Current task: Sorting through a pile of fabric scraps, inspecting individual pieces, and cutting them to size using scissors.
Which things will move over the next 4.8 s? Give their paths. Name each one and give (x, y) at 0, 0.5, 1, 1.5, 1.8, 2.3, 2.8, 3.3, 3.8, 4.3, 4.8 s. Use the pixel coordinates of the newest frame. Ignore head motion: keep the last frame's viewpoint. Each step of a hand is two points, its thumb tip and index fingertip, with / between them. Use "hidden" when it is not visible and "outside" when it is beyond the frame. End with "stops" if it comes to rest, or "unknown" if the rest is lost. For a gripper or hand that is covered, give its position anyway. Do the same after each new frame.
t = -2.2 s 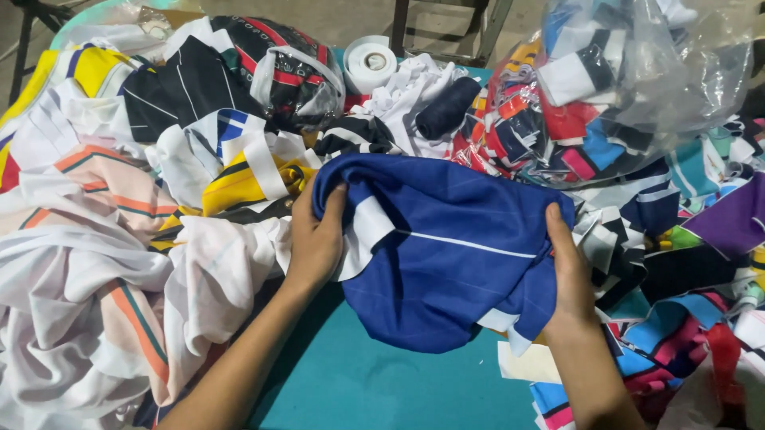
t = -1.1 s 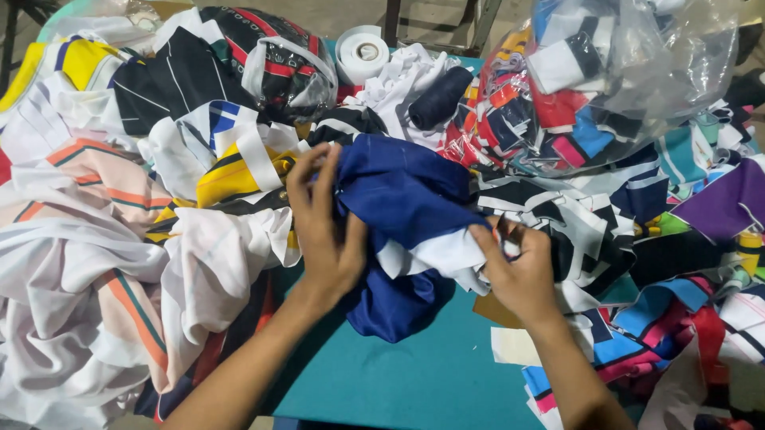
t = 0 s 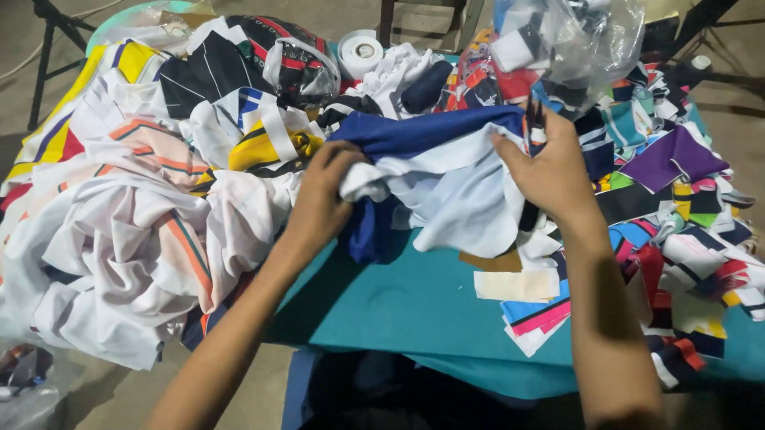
dark blue fabric with white border: (436, 173) (390, 197) (393, 267) (402, 203) (397, 204) (391, 179) (393, 162) (388, 144) (387, 141) (375, 160) (365, 167)
small thread snips: (533, 125) (514, 224) (418, 172) (460, 52) (428, 180) (456, 130) (470, 160) (479, 178) (425, 213) (419, 254) (401, 169)
left hand: (352, 182)/(368, 162) (271, 133)/(314, 153) (352, 196)/(345, 179) (356, 63)/(324, 12) (377, 205)/(364, 171) (352, 157)/(328, 110) (336, 172)/(338, 156) (339, 240)/(326, 219) (344, 216)/(312, 179) (394, 269)/(378, 179) (363, 211)/(328, 159)
right hand: (495, 133)/(510, 124) (495, 230)/(487, 209) (402, 183)/(410, 155) (453, 65)/(449, 16) (417, 192)/(438, 180) (439, 139)/(458, 119) (460, 162)/(472, 160) (476, 190)/(487, 180) (436, 228)/(431, 200) (401, 277)/(382, 254) (383, 184)/(377, 165)

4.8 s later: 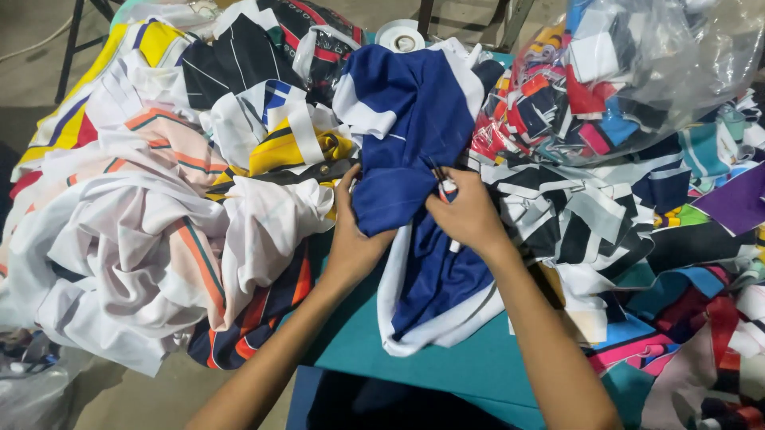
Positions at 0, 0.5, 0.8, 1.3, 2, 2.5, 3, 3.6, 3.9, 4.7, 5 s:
dark blue fabric with white border: (418, 191) (398, 218) (376, 212) (329, 299) (271, 287) stops
small thread snips: (442, 180) hidden hidden hidden (260, 142) (352, 152) (310, 285) (378, 147) (340, 157) (261, 176) (312, 139)
royal blue fabric with white stripes: (251, 117) (251, 117) (251, 117) (251, 117) (223, 121) (278, 140) (297, 163) (326, 164) (509, 110) (387, 193) (387, 193)
navy fabric with orange stripes: (257, 313) (257, 313) (257, 313) (257, 313) (257, 313) (257, 313) (258, 205) (246, 171) (248, 171) (287, 227) (269, 196)
left hand: (397, 224)/(363, 163) (397, 214)/(390, 182) (365, 236)/(320, 158) (341, 266)/(310, 229) (334, 246)/(248, 168) (330, 259)/(253, 185) (273, 218)/(224, 176) (326, 238)/(279, 169) (317, 224)/(275, 169) (264, 235)/(230, 239) (301, 212)/(184, 160)
right hand: (421, 195)/(416, 173) (417, 260)/(429, 202) (431, 197)/(425, 185) (244, 136)/(267, 111) (241, 134)/(241, 124) (316, 140)/(333, 168) (283, 286)/(288, 275) (341, 148)/(355, 162) (486, 156)/(508, 125) (246, 187)/(261, 174) (280, 135)/(283, 146)

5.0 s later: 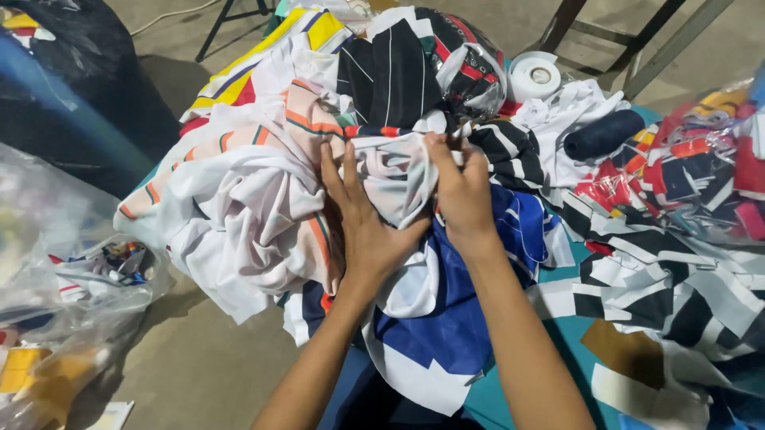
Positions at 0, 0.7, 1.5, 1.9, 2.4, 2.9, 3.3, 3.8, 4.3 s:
small thread snips: (454, 149) (509, 198) hidden hidden (581, 293) (561, 273) (544, 257) (443, 186) (350, 121)
navy fabric with orange stripes: (397, 191) (446, 220) (602, 214) (618, 285) (609, 297) (585, 278) (549, 264) (416, 207) (401, 255)
left hand: (422, 214)/(347, 141) (408, 224)/(415, 174) (403, 218)/(378, 145) (519, 361)/(541, 273) (544, 301)/(560, 286) (474, 315)/(501, 265) (480, 292)/(491, 227) (395, 241)/(366, 180) (400, 241)/(340, 169)
right hand: (428, 139)/(423, 149) (467, 226)/(502, 198) (756, 215)/(755, 204) (704, 269)/(689, 272) (557, 316)/(557, 249) (623, 251)/(628, 258) (525, 270)/(519, 230) (364, 139)/(384, 104) (334, 128)/(346, 125)

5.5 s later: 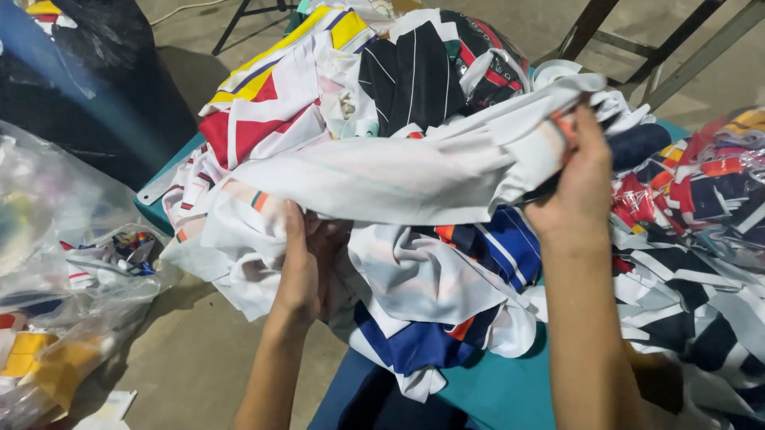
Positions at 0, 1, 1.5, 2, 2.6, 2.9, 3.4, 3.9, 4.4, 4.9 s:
small thread snips: hidden (669, 202) (651, 122) (743, 172) (533, 178) (432, 181) (421, 167) (461, 227) (502, 216) (539, 207)
peach fabric with orange stripes: (394, 173) (419, 189) (444, 172) (491, 197) (456, 133) (379, 154) (390, 148) (378, 137) stops
mint green striped fabric: hidden (358, 216) (358, 216) (358, 216) (358, 216) (358, 216) (358, 216) (435, 225) (516, 218) (459, 215)
left hand: (290, 203)/(350, 192) (485, 281)/(472, 224) (425, 266)/(398, 201) (397, 267)/(394, 213) (396, 215)/(377, 194) (374, 202)/(279, 186) (398, 224)/(394, 198) (432, 234)/(434, 223) (431, 232)/(382, 168) (400, 226)/(397, 192)
right hand: (575, 96)/(553, 96) (594, 193)/(645, 173) (617, 103)/(629, 106) (697, 156)/(682, 167) (437, 120)/(412, 70) (399, 212)/(405, 146) (417, 176)/(409, 142) (405, 239)/(404, 191) (574, 196)/(577, 197) (499, 199)/(515, 170)

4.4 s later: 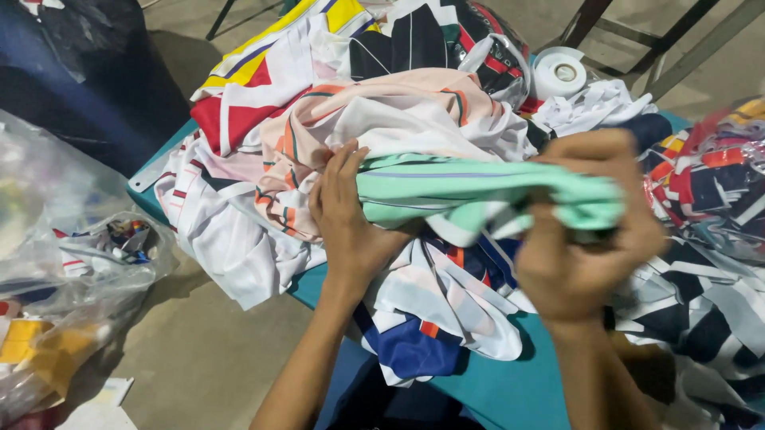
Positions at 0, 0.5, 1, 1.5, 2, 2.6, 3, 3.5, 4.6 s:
dark blue fabric with white border: (415, 348) (415, 348) (415, 348) (409, 305) (484, 284) stops
small thread snips: (488, 202) (526, 194) (576, 216) (620, 236) (661, 254) (693, 267) (645, 275) hidden (605, 277)
royal blue fabric with white stripes: (502, 260) (502, 260) (502, 260) (483, 226) (517, 217) (465, 194) (455, 167) (460, 208) (453, 199)
navy fabric with orange stripes: (445, 293) (445, 293) (445, 293) (333, 217) (441, 220) stops
mint green striped fabric: (484, 193) (440, 198) (563, 164) outside (601, 240) (608, 244) (578, 209) (691, 268) (622, 232)
left hand: (419, 219)/(368, 152) (385, 212)/(382, 177) (534, 237)/(459, 134) (412, 267)/(435, 211) (511, 304)/(550, 207) (569, 205)/(584, 198) (548, 168)/(537, 162) (523, 276)/(547, 234) (544, 282)/(576, 244)
right hand: (554, 178)/(559, 180) (485, 185)/(504, 156) (641, 160)/(630, 152) outside (618, 248)/(638, 215) (647, 249)/(648, 254) (627, 262)/(631, 265) (764, 287)/outside (587, 259)/(592, 249)

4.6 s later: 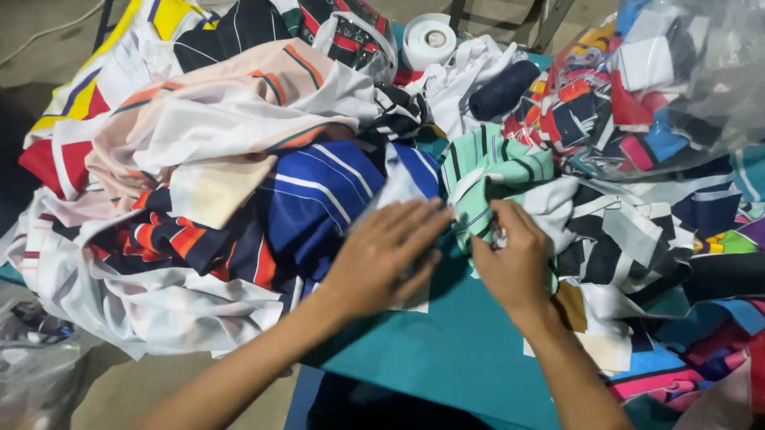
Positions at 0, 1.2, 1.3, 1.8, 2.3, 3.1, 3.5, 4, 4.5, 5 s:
small thread snips: (498, 233) (334, 153) (329, 149) (544, 164) (497, 229) (607, 212) (578, 230) (566, 223) (555, 216) (545, 211)
royal blue fabric with white stripes: (325, 197) (274, 185) (264, 183) (292, 204) (292, 204) (273, 196) (261, 203) (259, 209) (252, 199) (245, 191)
navy fabric with orange stripes: (179, 257) (146, 248) (139, 246) (145, 255) (145, 255) (145, 250) (141, 260) (135, 257) stops
peach fabric with orange stripes: (227, 119) (204, 115) (198, 113) (204, 117) (204, 117) (210, 113) (209, 119) stops
mint green striped fabric: (502, 185) (440, 204) (440, 204) (461, 204) (451, 204) (492, 196) (484, 196) stops
large black-handled scissors: hidden hidden hidden hidden hidden hidden (369, 177) (348, 170) (398, 196) (476, 245)
left hand: (438, 255)/(453, 212) (326, 226)/(314, 180) (322, 220)/(307, 174) (417, 250)/(417, 213) (418, 183)/(419, 199) (365, 194)/(374, 161) (323, 189)/(343, 169) (327, 164)/(328, 143) (313, 164)/(329, 149) (318, 146)/(328, 134)
right hand: (480, 219)/(481, 209) (319, 152)/(323, 142) (312, 149)/(320, 140) (507, 163)/(501, 144) (456, 236)/(491, 184) (595, 202)/(583, 204) (545, 217)/(590, 172) (374, 195)/(364, 169) (409, 221)/(425, 196) (523, 214)/(525, 244)

